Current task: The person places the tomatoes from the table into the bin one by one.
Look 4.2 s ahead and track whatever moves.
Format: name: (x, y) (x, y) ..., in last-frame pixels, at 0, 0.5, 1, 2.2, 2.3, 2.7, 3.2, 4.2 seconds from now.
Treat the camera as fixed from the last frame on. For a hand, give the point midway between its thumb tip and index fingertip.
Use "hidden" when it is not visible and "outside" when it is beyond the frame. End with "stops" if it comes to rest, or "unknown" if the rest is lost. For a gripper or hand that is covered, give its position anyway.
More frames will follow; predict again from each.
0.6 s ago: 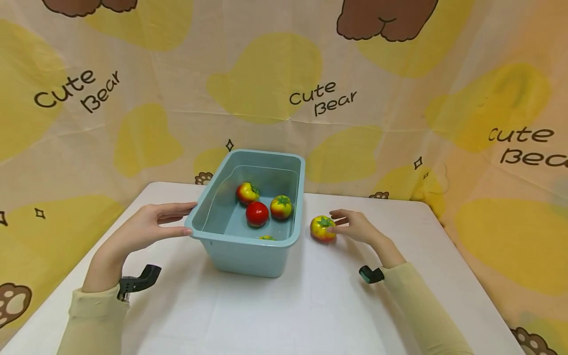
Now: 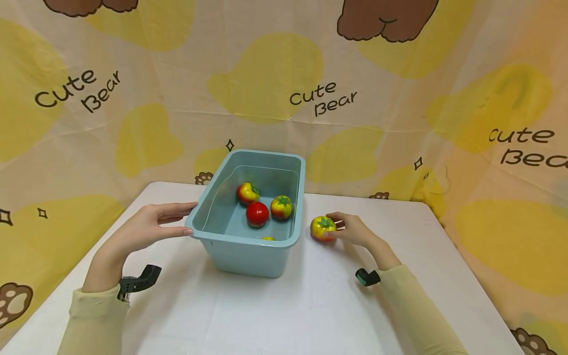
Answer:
yellow-red tomato: (323, 229) (324, 229) (327, 225) (333, 209) (334, 207) (331, 198) (323, 188) (299, 177)
right hand: (322, 226) (322, 226) (326, 223) (332, 208) (332, 206) (331, 198) (322, 187) (297, 177)

